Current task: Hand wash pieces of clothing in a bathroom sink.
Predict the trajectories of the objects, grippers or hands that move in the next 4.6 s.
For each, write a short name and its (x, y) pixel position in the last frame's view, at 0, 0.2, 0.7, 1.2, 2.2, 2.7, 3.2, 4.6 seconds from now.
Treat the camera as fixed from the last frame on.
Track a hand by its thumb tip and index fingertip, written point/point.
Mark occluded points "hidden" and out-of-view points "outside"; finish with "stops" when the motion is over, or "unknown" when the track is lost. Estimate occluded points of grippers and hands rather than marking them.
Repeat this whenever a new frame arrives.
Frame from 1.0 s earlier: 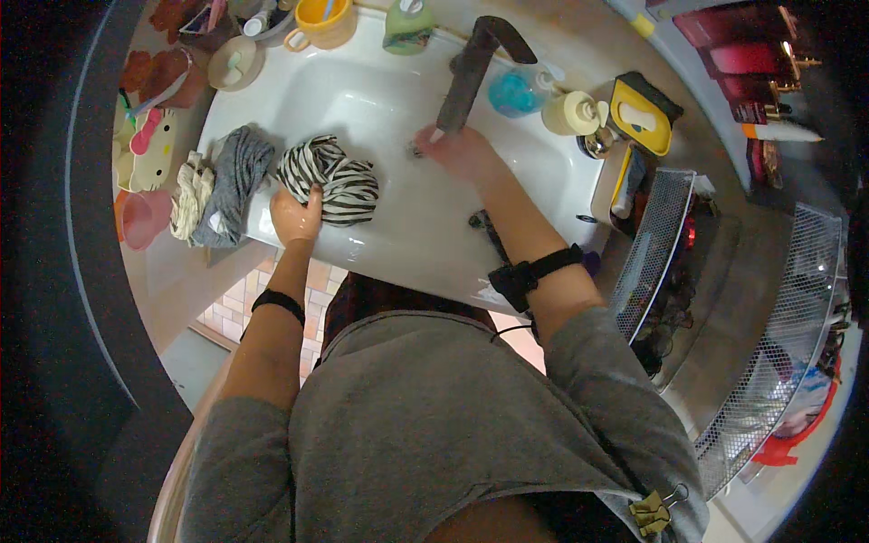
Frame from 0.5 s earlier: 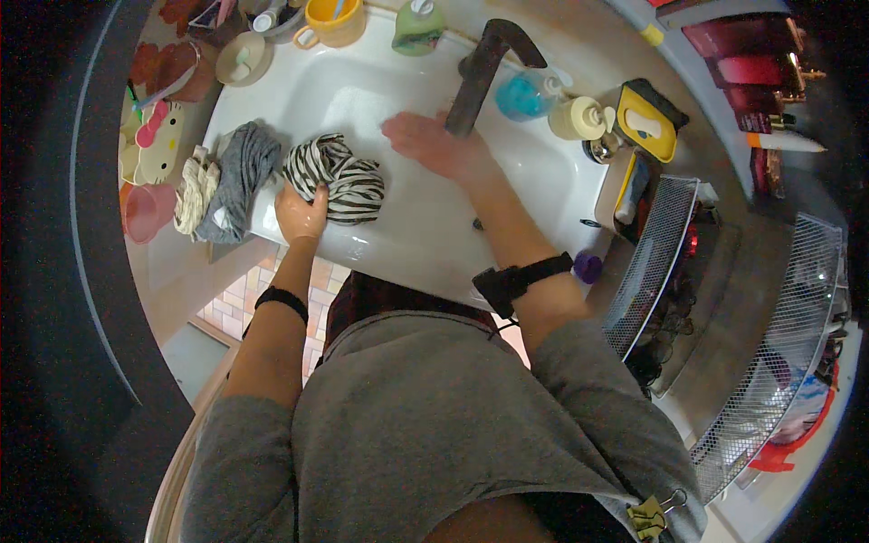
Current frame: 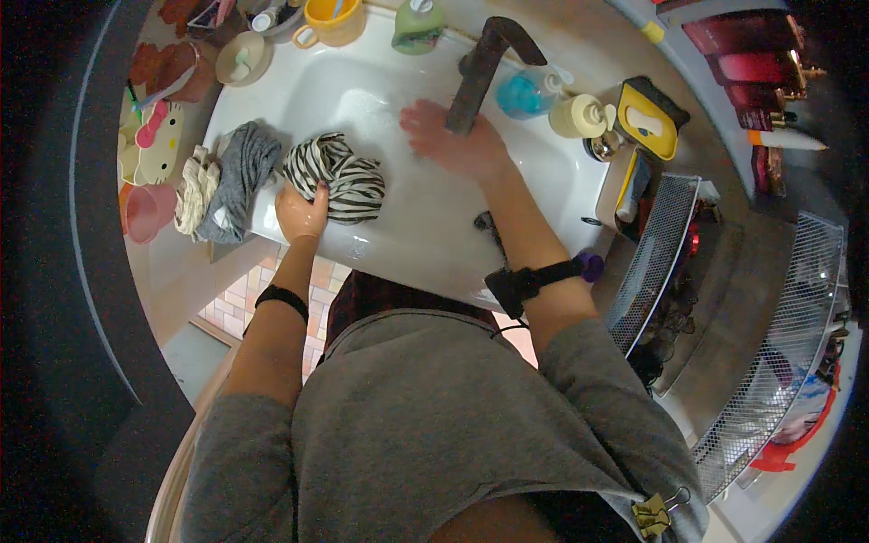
zebra-striped garment: (335, 176) (338, 174) (337, 174) (337, 174) (343, 170) (338, 175) (337, 178) (394, 163)
left hand: (325, 184)/(301, 179) (326, 182)/(303, 178) (327, 181)/(304, 177) (326, 183)/(302, 179) (333, 178)/(309, 169) (326, 182)/(302, 178) (326, 185)/(302, 179) (384, 153)/(372, 155)
right hand: (467, 100)/(439, 98) (479, 120)/(455, 126) (498, 119)/(469, 124) (485, 149)/(462, 163) (497, 191)/(502, 192) (459, 201)/(467, 191) (408, 184)/(429, 153) (439, 163)/(424, 165)

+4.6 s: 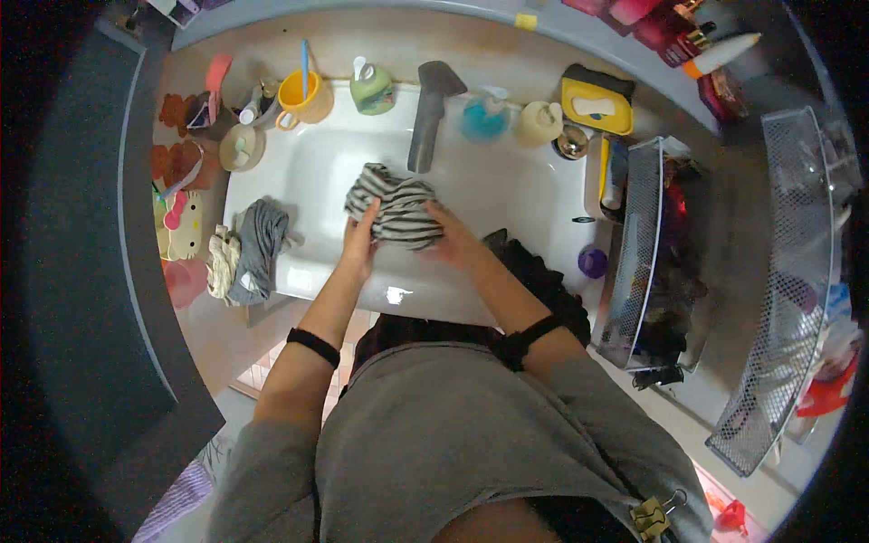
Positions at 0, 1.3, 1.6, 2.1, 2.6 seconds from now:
zebra-striped garment: (394, 208) (409, 194) (402, 221) (418, 213) (427, 214)
left hand: (381, 200)/(375, 205) (402, 210)/(415, 203) (372, 226)/(375, 219) (361, 198)/(377, 195) (338, 200)/(310, 165)
right hand: (432, 200)/(424, 205) (433, 247)/(450, 195) (456, 243)/(460, 211) (402, 264)/(422, 214) (469, 161)/(471, 148)

